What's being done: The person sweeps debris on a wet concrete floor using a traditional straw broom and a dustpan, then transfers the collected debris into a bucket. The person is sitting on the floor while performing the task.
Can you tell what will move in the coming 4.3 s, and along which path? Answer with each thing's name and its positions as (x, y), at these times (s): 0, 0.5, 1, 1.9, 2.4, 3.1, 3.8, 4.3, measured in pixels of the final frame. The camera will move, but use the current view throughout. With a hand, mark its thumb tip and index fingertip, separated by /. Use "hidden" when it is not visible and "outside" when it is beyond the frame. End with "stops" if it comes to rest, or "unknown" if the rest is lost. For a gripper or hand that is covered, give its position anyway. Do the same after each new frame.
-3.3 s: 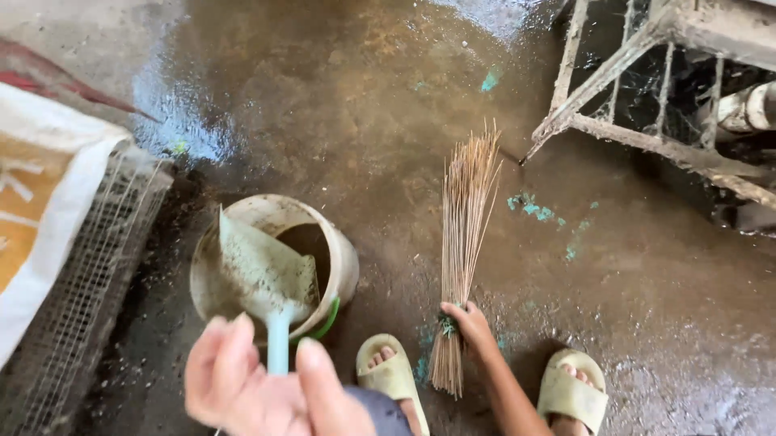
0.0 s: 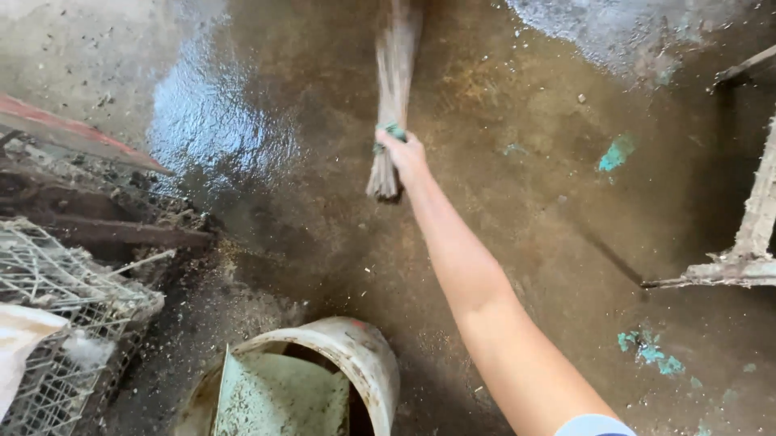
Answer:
straw stick broom: (393, 97) (556, 253) (521, 208) outside outside outside outside outside
right hand: (370, 131)/(389, 130) (497, 298)/(520, 296) (480, 250)/(496, 248) outside unknown

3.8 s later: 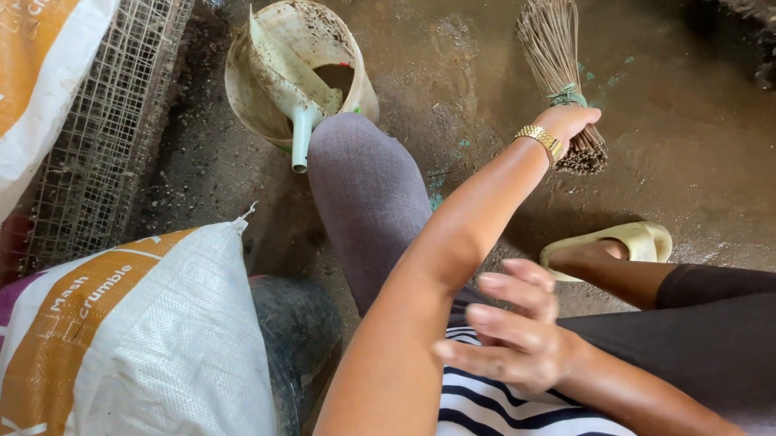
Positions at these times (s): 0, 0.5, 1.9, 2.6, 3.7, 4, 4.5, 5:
straw stick broom: (561, 82) (561, 84) (544, 93) (525, 133) (493, 47) outside (488, 43) (542, 148)
left hand: (599, 119)/(585, 122) (596, 123)/(587, 125) (570, 159)/(521, 135) outside (456, 4)/outside (447, 16)/outside outside (470, 8)/(444, 4)
right hand: (474, 332)/(438, 357) (501, 279)/(476, 293) (541, 97)/(544, 101) (504, 167)/(533, 159) (465, 71)/(482, 74) (444, 6)/outside (466, 65)/(476, 74) (528, 175)/(550, 177)

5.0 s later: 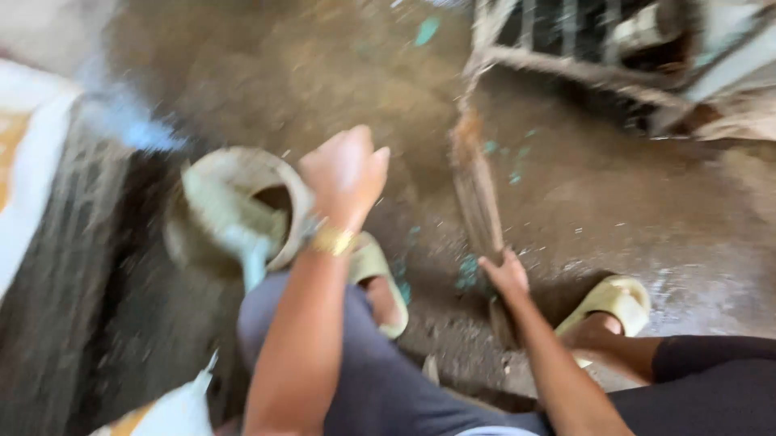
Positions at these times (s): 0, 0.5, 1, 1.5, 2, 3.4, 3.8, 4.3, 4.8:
straw stick broom: (484, 228) (517, 245) (424, 238) (467, 242) (483, 251) (488, 254) (493, 256) (455, 236) (520, 249)
pale green plastic dustpan: (233, 220) (233, 220) (233, 220) (233, 220) (233, 220) (225, 223) (135, 172) (318, 115) (335, 130)
left hand: (386, 155)/(363, 154) (414, 157)/(406, 156) (398, 126)/(401, 116) (258, 103)/(254, 75) (149, 119)/(156, 94) (248, 287)/(230, 295) (173, 281)/(135, 304) (309, 193)/(279, 192) (322, 193)/(295, 191)
right hand: (479, 256)/(499, 250) (504, 277)/(529, 258) (437, 273)/(448, 256) (468, 285)/(486, 275) (491, 290)/(510, 281) (486, 293)/(509, 286) (498, 302)/(506, 294) (468, 282)/(485, 263) (512, 280)/(535, 281)

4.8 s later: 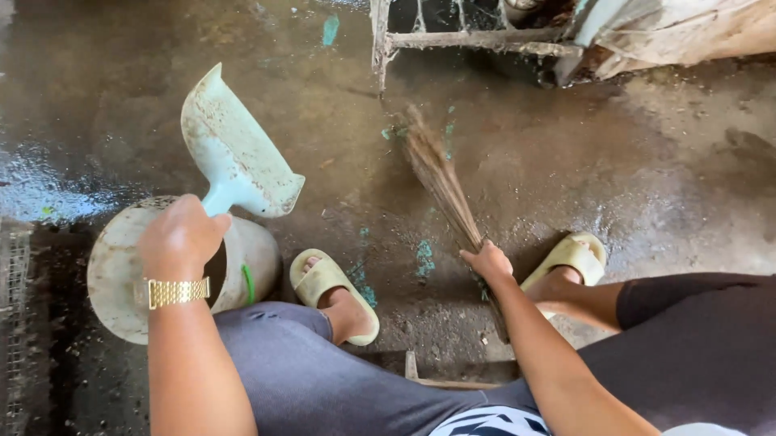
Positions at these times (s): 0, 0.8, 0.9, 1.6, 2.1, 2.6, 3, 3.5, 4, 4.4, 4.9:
straw stick broom: (461, 220) (476, 213) (474, 234) (515, 264) (544, 262) (533, 234) (545, 207) (506, 225) (561, 220) (507, 226) (537, 185)
pale green plastic dustpan: (238, 151) (235, 162) (232, 160) (261, 147) (263, 157) (261, 154) (287, 156) (381, 190) (392, 212) (394, 205) (395, 199)
left hand: (225, 219)/(200, 223) (224, 213)/(207, 223) (223, 214)/(203, 222) (249, 204)/(224, 203) (251, 203)/(228, 228) (248, 203)/(230, 222) (271, 212)/(254, 218) (358, 232)/(348, 237) (364, 259)/(354, 252) (358, 253)/(357, 256) (360, 251)/(358, 252)
right hand: (459, 251)/(482, 247) (487, 239)/(502, 218) (489, 260)/(495, 234) (542, 294)/(547, 267) (560, 283)/(565, 279) (540, 257)/(552, 240) (537, 229)/(567, 210) (494, 245)/(497, 245) (545, 231)/(548, 233) (489, 260)/(501, 250) (523, 223)/(541, 210)

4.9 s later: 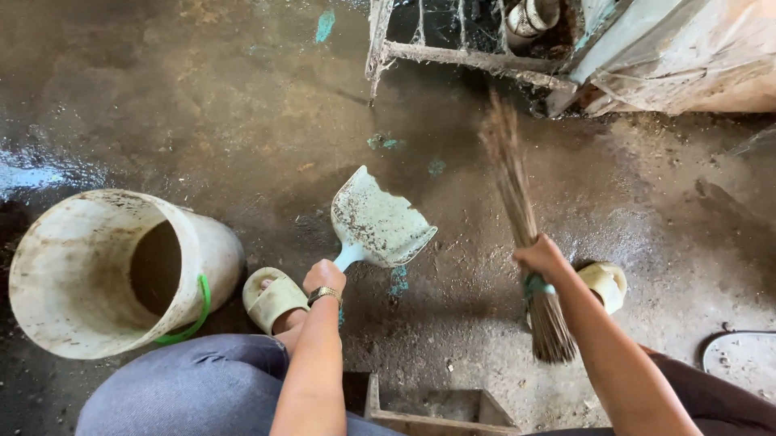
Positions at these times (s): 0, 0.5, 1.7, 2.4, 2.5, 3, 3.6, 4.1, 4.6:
straw stick broom: (523, 228) (470, 284) (473, 239) (462, 234) (449, 256) (499, 236) (526, 269) (515, 263) (469, 303)
pale green plastic dustpan: (377, 222) (364, 220) (372, 219) (366, 225) (362, 227) (365, 226) (369, 222) (370, 234) (358, 241)
left hand: (334, 273)/(331, 274) (331, 273)/(330, 276) (334, 275)/(334, 276) (329, 283)/(326, 283) (328, 285)/(324, 284) (328, 285)/(325, 284) (343, 281)/(322, 268) (315, 275)/(315, 271) (299, 283)/(297, 276)
right hand: (505, 265)/(523, 252) (473, 322)/(483, 299) (458, 272)/(484, 255) (454, 274)/(472, 254) (450, 291)/(462, 270) (494, 274)/(508, 255) (509, 298)/(530, 277) (487, 281)/(504, 282) (432, 315)/(435, 315)

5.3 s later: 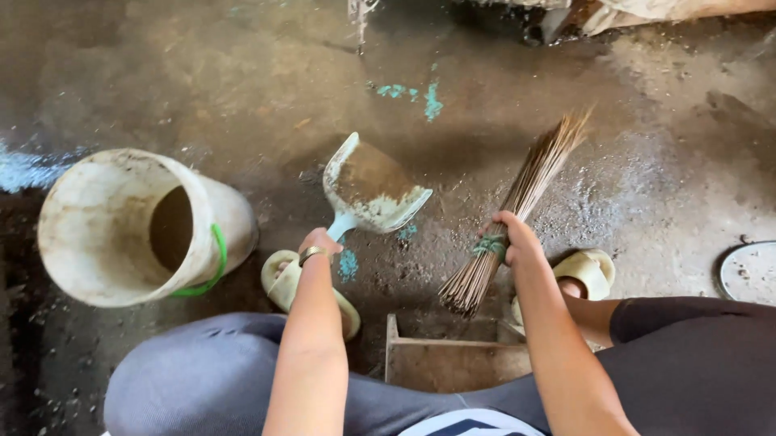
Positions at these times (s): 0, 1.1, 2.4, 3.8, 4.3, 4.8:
straw stick broom: (513, 216) (480, 143) (441, 220) (465, 210) (465, 205) (483, 223)
pale green plastic dustpan: (371, 190) (372, 185) (396, 202) (422, 164) (420, 175) (404, 182)
low wooden stool: (455, 357) (455, 357) (455, 357) (448, 414) (460, 412) (460, 412)
left hand: (342, 249)/(328, 236) (341, 250)/(330, 243) (391, 243)/(398, 245) (472, 408)/(456, 430) (408, 211)/(420, 227) (424, 221)/(424, 234)
right hand: (492, 215)/(490, 220) (476, 117)/(462, 132) (420, 230)/(416, 235) (451, 220)/(437, 224) (440, 221)/(430, 226) (462, 245)/(461, 247)

